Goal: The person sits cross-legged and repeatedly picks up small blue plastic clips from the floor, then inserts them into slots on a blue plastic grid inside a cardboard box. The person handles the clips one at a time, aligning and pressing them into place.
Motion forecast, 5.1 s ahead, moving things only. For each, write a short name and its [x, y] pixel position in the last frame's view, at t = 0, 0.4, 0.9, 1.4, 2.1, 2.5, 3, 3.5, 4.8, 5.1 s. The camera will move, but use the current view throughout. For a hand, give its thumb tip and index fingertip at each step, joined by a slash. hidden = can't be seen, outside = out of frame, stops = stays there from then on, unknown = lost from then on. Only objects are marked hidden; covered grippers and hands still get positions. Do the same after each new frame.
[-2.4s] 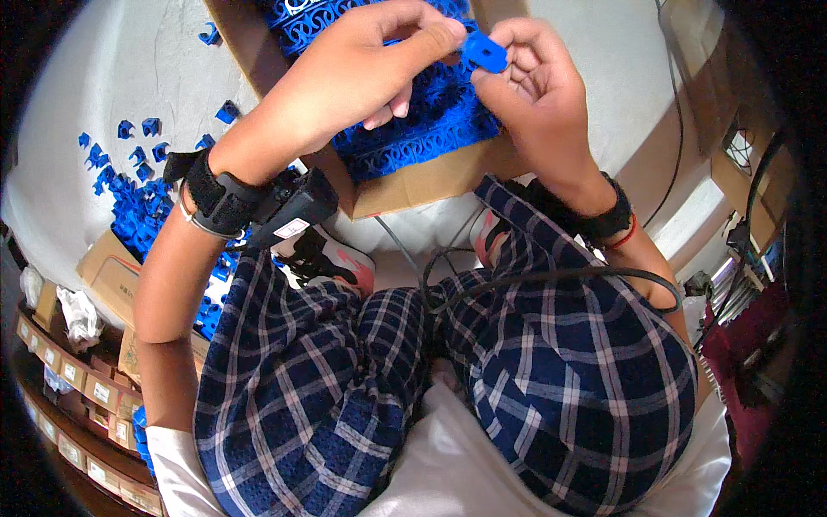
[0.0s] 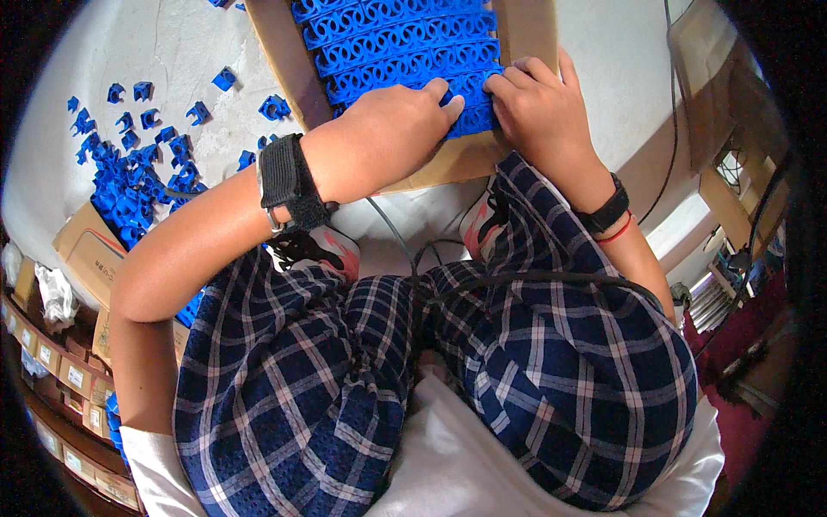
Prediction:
blue plastic clip: hidden hidden hidden hidden [397, 46] [423, 33] [394, 38] [371, 85] [373, 105] [362, 112]
left hand: [428, 134]/[461, 100] [427, 129]/[461, 93] [425, 127]/[464, 90] [438, 116]/[468, 79] outside outside [391, 199]/[372, 124] [409, 212]/[380, 135] [408, 216]/[389, 145] [403, 204]/[383, 152]
right hand: [504, 94]/[500, 96] [487, 95]/[488, 91] [486, 105]/[480, 92] [488, 100]/[479, 86] [415, 64]/[400, 22] [418, 44]/[416, 5] [400, 58]/[390, 31] [369, 92]/[369, 68] [376, 110]/[379, 99] [371, 103]/[364, 93]

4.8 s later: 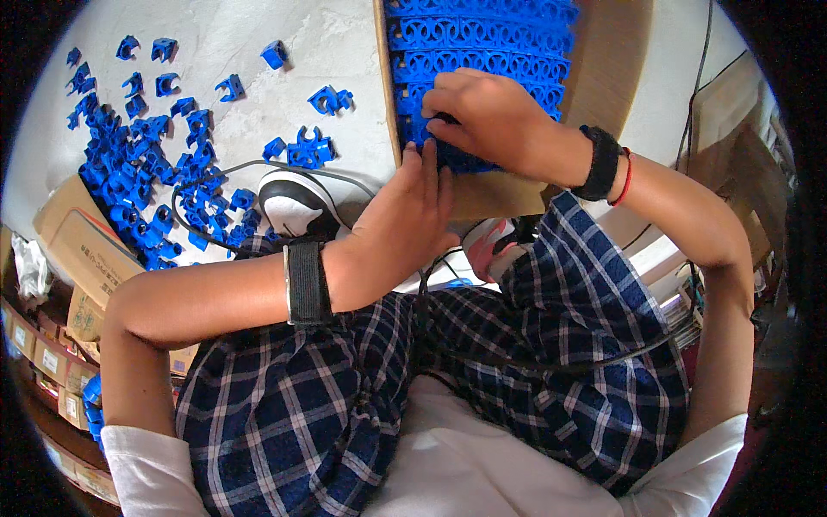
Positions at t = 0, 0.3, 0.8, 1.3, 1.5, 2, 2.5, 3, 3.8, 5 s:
blue plastic clip: [433, 121] [419, 127] [419, 124] [428, 91] [436, 91] [439, 96] [424, 120] [422, 124] stops
left hand: [445, 242]/[437, 166] [439, 228]/[427, 171] [439, 212]/[425, 172] [439, 212]/[430, 173] [437, 213]/[431, 172] [437, 214]/[433, 174] [434, 213]/[432, 173] [440, 216]/[430, 175] [436, 216]/[431, 178] [433, 213]/[429, 176]
right hand: [436, 128]/[440, 116] [430, 119]/[424, 106] [434, 115]/[413, 106] [437, 89]/[418, 77] [441, 91]/[429, 83] [445, 95]/[444, 81] [437, 107]/[424, 94] [437, 121]/[434, 108] [433, 118]/[431, 112] [439, 117]/[444, 109]

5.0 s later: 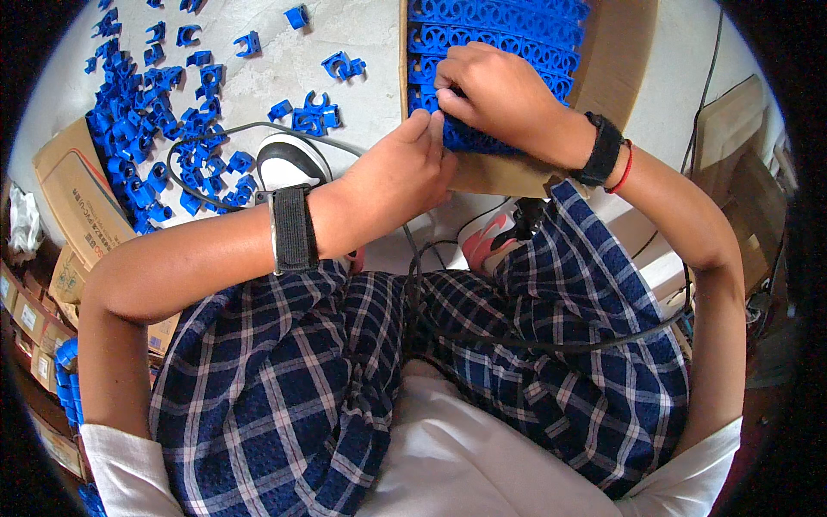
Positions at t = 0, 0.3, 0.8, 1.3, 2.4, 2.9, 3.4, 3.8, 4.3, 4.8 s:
blue plastic clip: [336, 66] [336, 66] [336, 66] [322, 22] [345, 4] [424, 37] hidden hidden hidden hidden
blue plastic clip: [355, 67] [355, 67] [355, 67] [355, 67] outside [481, 46] [500, 13] [459, 86] [449, 95] [451, 96]
left hand: [433, 192]/[432, 152] [446, 202]/[448, 168] [336, 85]/[337, 49] [339, 30]/[337, 6] outside [470, 6]/[468, 40] [455, 60]/[460, 69] [435, 169]/[463, 125] [434, 165]/[459, 126] [437, 166]/[453, 132]
right hand: [447, 92]/[452, 87] [464, 66]/[466, 64] [490, 46]/[488, 44] [481, 53]/[471, 45] [476, 14]/outside [503, 50]/[490, 11] [519, 16]/[525, 16] [463, 79]/[471, 78] [459, 93]/[467, 84] [462, 90]/[466, 83]

